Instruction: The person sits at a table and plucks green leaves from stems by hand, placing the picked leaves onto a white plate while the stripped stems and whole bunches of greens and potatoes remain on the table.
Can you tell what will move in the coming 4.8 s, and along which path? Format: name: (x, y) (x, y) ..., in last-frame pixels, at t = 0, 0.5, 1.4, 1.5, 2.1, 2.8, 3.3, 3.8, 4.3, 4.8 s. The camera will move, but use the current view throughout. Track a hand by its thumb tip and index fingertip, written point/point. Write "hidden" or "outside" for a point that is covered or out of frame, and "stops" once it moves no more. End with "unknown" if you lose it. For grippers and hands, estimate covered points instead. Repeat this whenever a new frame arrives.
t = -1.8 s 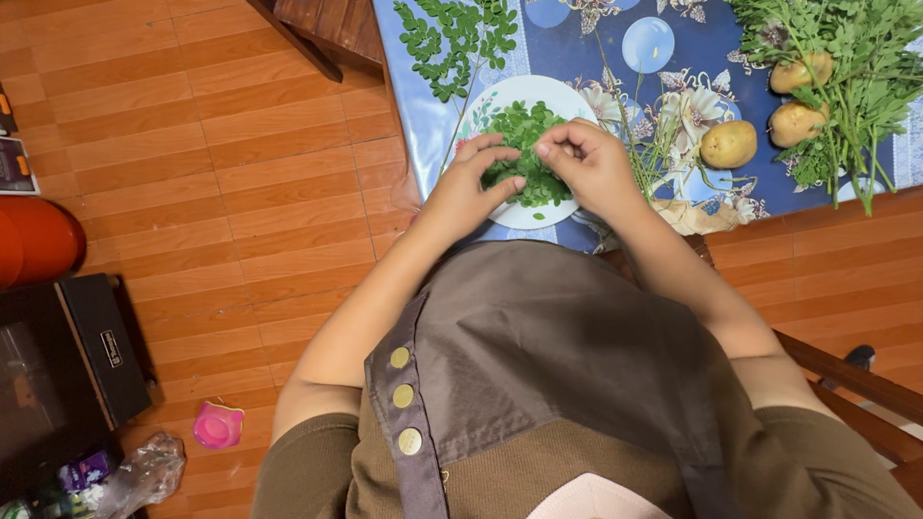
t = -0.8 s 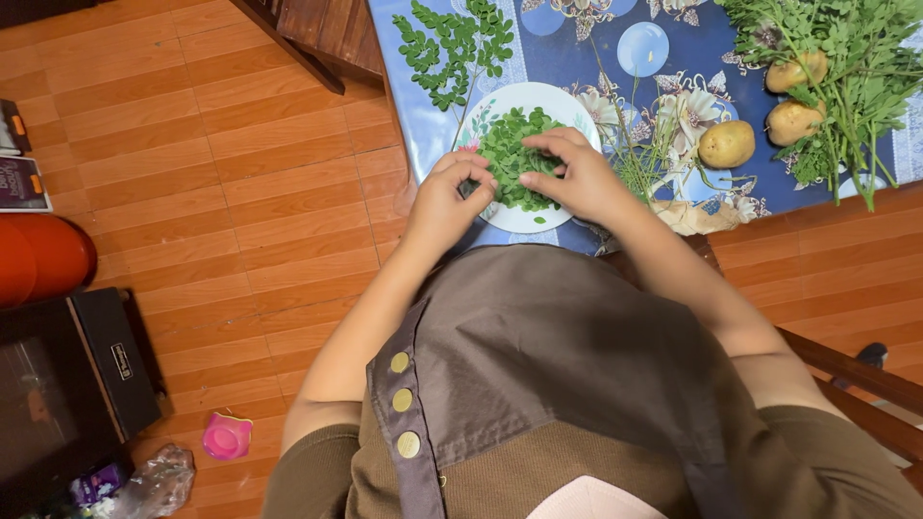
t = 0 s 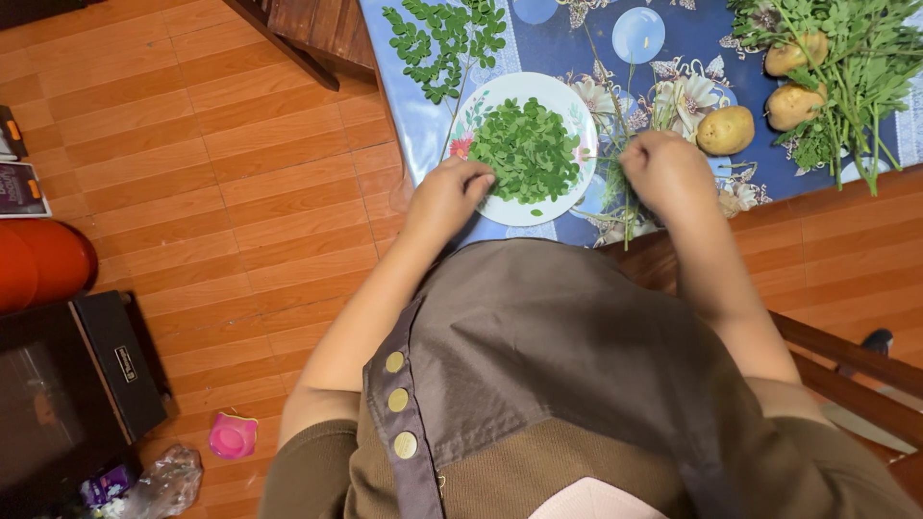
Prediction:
small green leafy sprig: hidden hidden (515, 178) (512, 174) (501, 178) (634, 155) hidden hidden hidden hidden
left hand: (488, 181)/(489, 173) (494, 184)/(492, 175) (511, 171)/(507, 168) (509, 168)/(504, 166) (499, 168)/(493, 165) (487, 176)/(485, 154) (506, 182)/(500, 165) (513, 170)/(509, 163) stops
right hand: (627, 156)/(633, 144) (551, 170)/(552, 163) (517, 191)/(517, 174) (516, 185)/(518, 174) (508, 186)/(508, 174) (633, 164)/(638, 141) (545, 183)/(548, 171) (549, 158)/(545, 141) (542, 153)/(538, 147) (535, 148)/(528, 143)

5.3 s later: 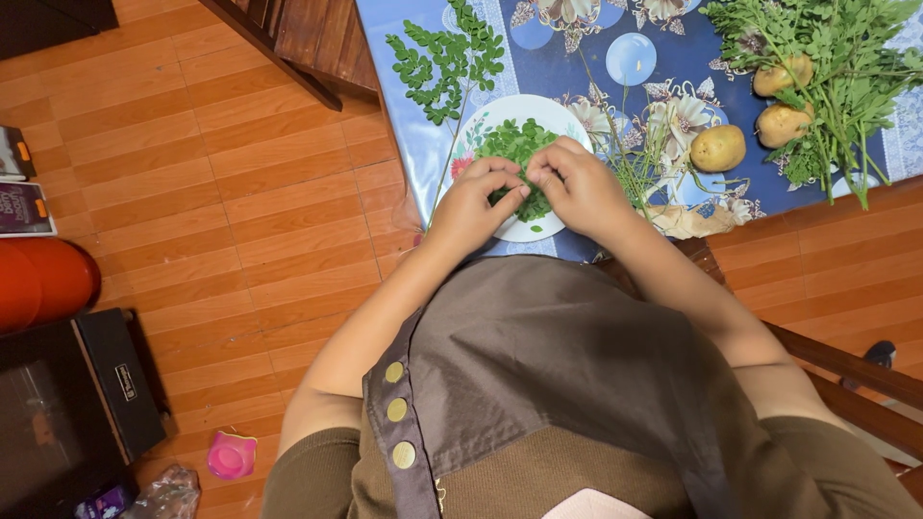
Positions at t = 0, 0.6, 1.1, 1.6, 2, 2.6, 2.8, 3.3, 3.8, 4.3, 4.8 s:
small green leafy sprig: (526, 182) (529, 179) (515, 199) (610, 179) hidden hidden hidden hidden hidden hidden hidden
small green leafy sprig: hidden hidden hidden hidden (528, 185) (527, 185) (528, 186) (544, 173) (514, 189) (521, 197) hidden
left hand: (526, 195)/(522, 188) (518, 193)/(514, 187) (513, 203)/(513, 206) (518, 201)/(512, 186) (512, 189)/(508, 180) (524, 196)/(521, 178) (523, 196)/(519, 186) (530, 191)/(524, 167) (509, 183)/(511, 186) (519, 196)/(514, 175) (491, 197)/(495, 173)
right hand: (536, 173)/(535, 170) (540, 166)/(540, 164) (522, 201)/(514, 193) (607, 184)/(608, 170) (544, 190)/(542, 173) (534, 186)/(536, 179) (535, 183)/(535, 177) (552, 173)/(553, 168) (540, 187)/(534, 158) (533, 197)/(528, 196) (585, 180)/(590, 158)

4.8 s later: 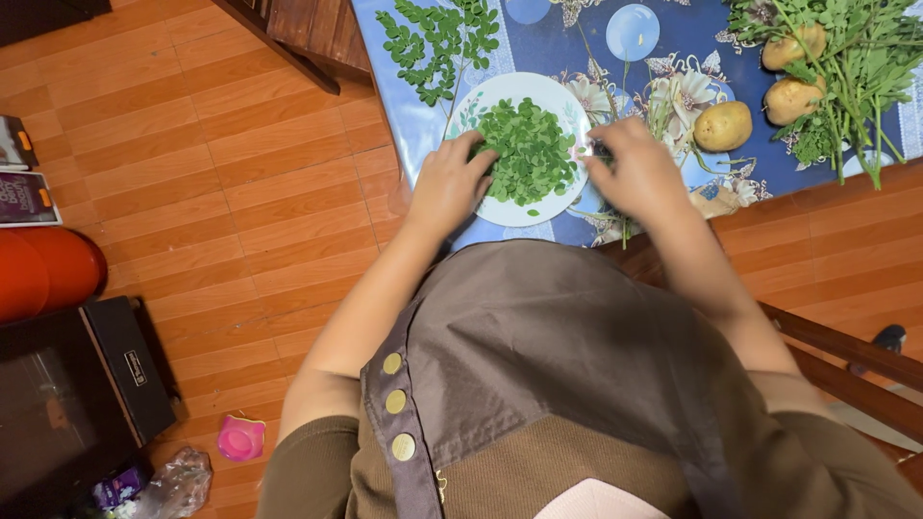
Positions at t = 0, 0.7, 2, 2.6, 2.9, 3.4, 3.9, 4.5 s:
small green leafy sprig: hidden (519, 164) (561, 124) (529, 165) (530, 165) (515, 186) (633, 145) hidden
left hand: (488, 181)/(492, 156) (502, 178)/(500, 169) (517, 177)/(511, 154) (529, 177)/(522, 170) (524, 183)/(517, 179) (511, 195)/(511, 198) (500, 184)/(496, 171) (509, 172)/(509, 155)
right hand: (586, 162)/(592, 139) (534, 159)/(533, 149) (559, 131)/(559, 132) (532, 159)/(532, 158) (538, 151)/(535, 152) (524, 188)/(511, 182) (619, 159)/(632, 138) (553, 168)/(554, 161)

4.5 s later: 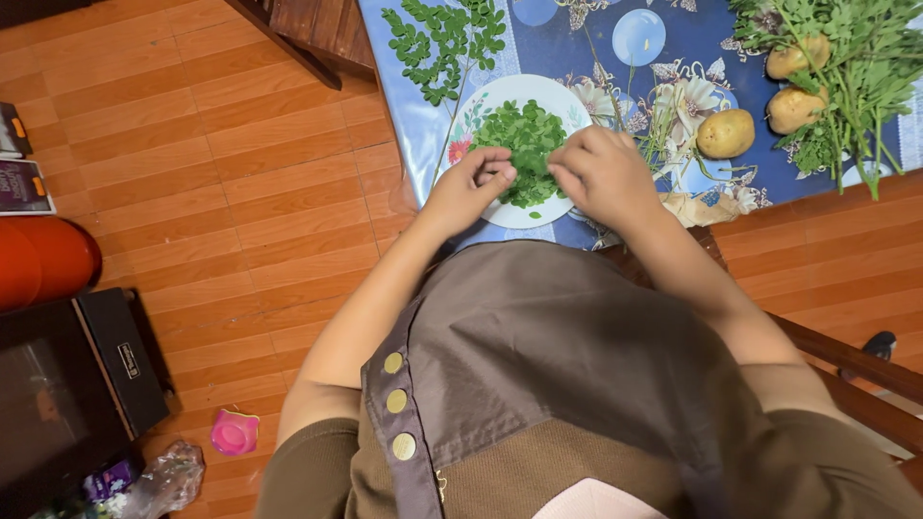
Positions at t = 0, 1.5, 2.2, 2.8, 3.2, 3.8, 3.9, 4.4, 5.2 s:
small green leafy sprig: hidden (532, 170) (534, 171) (517, 181) (626, 159) hidden hidden hidden hidden
left hand: (511, 173)/(511, 156) (523, 182)/(521, 184) (527, 177)/(524, 171) (520, 181)/(514, 145) (502, 223)/(498, 206) (517, 185)/(515, 178) (518, 189)/(517, 181) (525, 184)/(526, 180) (521, 177)/(519, 173)
right hand: (556, 171)/(557, 164) (544, 164)/(547, 159) (543, 167)/(547, 161) (524, 181)/(518, 173) (618, 161)/(627, 142) (538, 169)/(532, 161) (535, 168)/(529, 163) (534, 176)/(529, 170) (540, 158)/(539, 154)

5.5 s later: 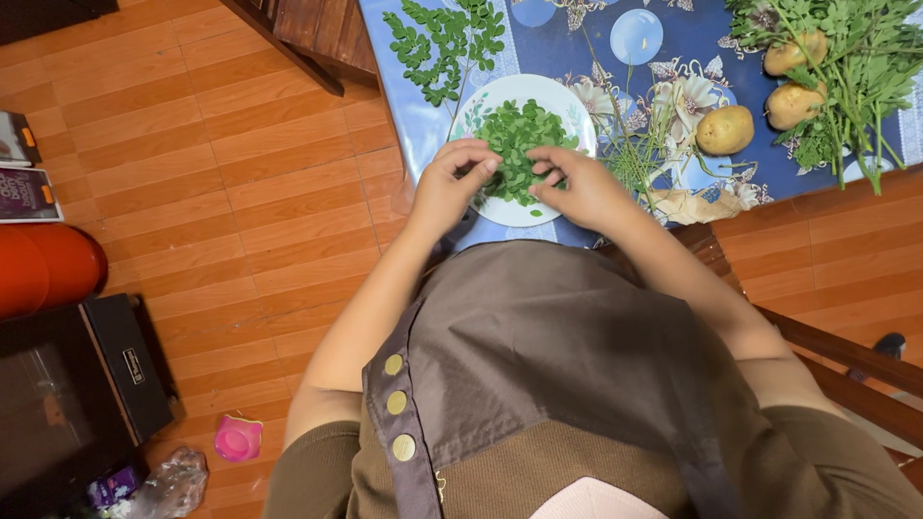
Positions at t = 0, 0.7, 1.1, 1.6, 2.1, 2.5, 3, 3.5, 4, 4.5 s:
small green leafy sprig: (500, 166) (606, 169) hidden hidden hidden hidden hidden hidden hidden hidden
small green leafy sprig: hidden hidden hidden hidden hidden hidden hidden (519, 158) (519, 171) (541, 152)
left hand: (495, 164)/(496, 158) (491, 183)/(490, 169) (482, 182)/(483, 168) (480, 178)/(480, 166) (479, 180)/(480, 168) (501, 182)/(496, 170) (493, 178)/(490, 172) (505, 174)/(500, 170) (517, 183)/(509, 166) (525, 182)/(517, 153)
right hand: (535, 192)/(530, 160) (599, 182)/(615, 161) (527, 186)/(519, 151) (549, 155)/(535, 138) (565, 168)/(569, 163) (531, 175)/(534, 167) (516, 178)/(514, 166) (533, 161)/(526, 142) (521, 169)/(524, 162) (546, 148)/(550, 143)

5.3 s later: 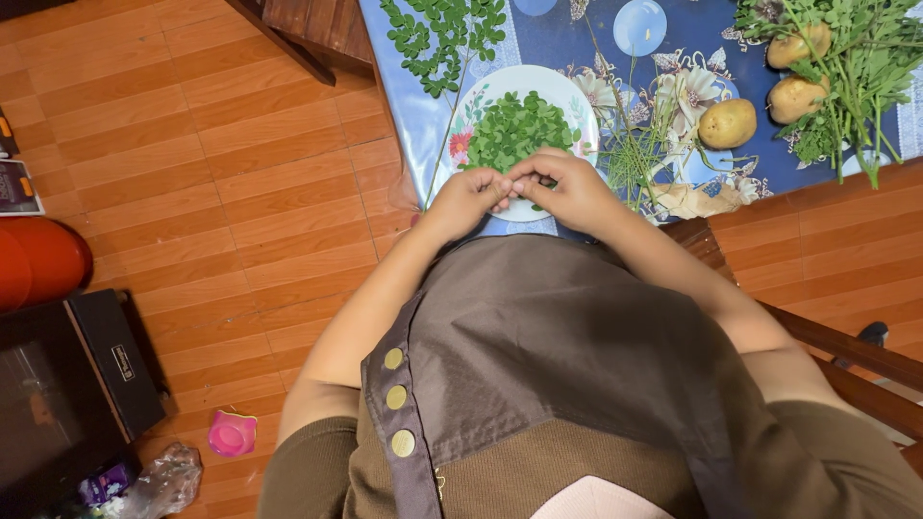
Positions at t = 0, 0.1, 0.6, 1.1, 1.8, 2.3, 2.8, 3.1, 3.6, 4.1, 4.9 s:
small green leafy sprig: (513, 185) (514, 188) (614, 151) hidden hidden hidden hidden hidden hidden hidden hidden
small green leafy sprig: hidden hidden hidden hidden (526, 174) (544, 156) (526, 172) (505, 170) (511, 179) (604, 152) hidden
left hand: (508, 184)/(510, 196) (513, 187)/(518, 199) (492, 167)/(494, 163) (504, 173)/(506, 170) (515, 181)/(519, 180) (512, 183)/(508, 187) (516, 180)/(512, 176) (501, 171)/(503, 166) (509, 180)/(511, 157) (493, 172)/(492, 163) (497, 178)/(494, 163)
right hand: (520, 189)/(511, 178) (521, 189)/(516, 185) (614, 159)/(619, 143) (542, 168)/(540, 159) (534, 165)/(533, 167) (553, 152)/(554, 150) (537, 166)/(539, 163) (537, 174)/(534, 152) (516, 187)/(515, 183) (625, 156)/(628, 151) (543, 158)/(545, 153)

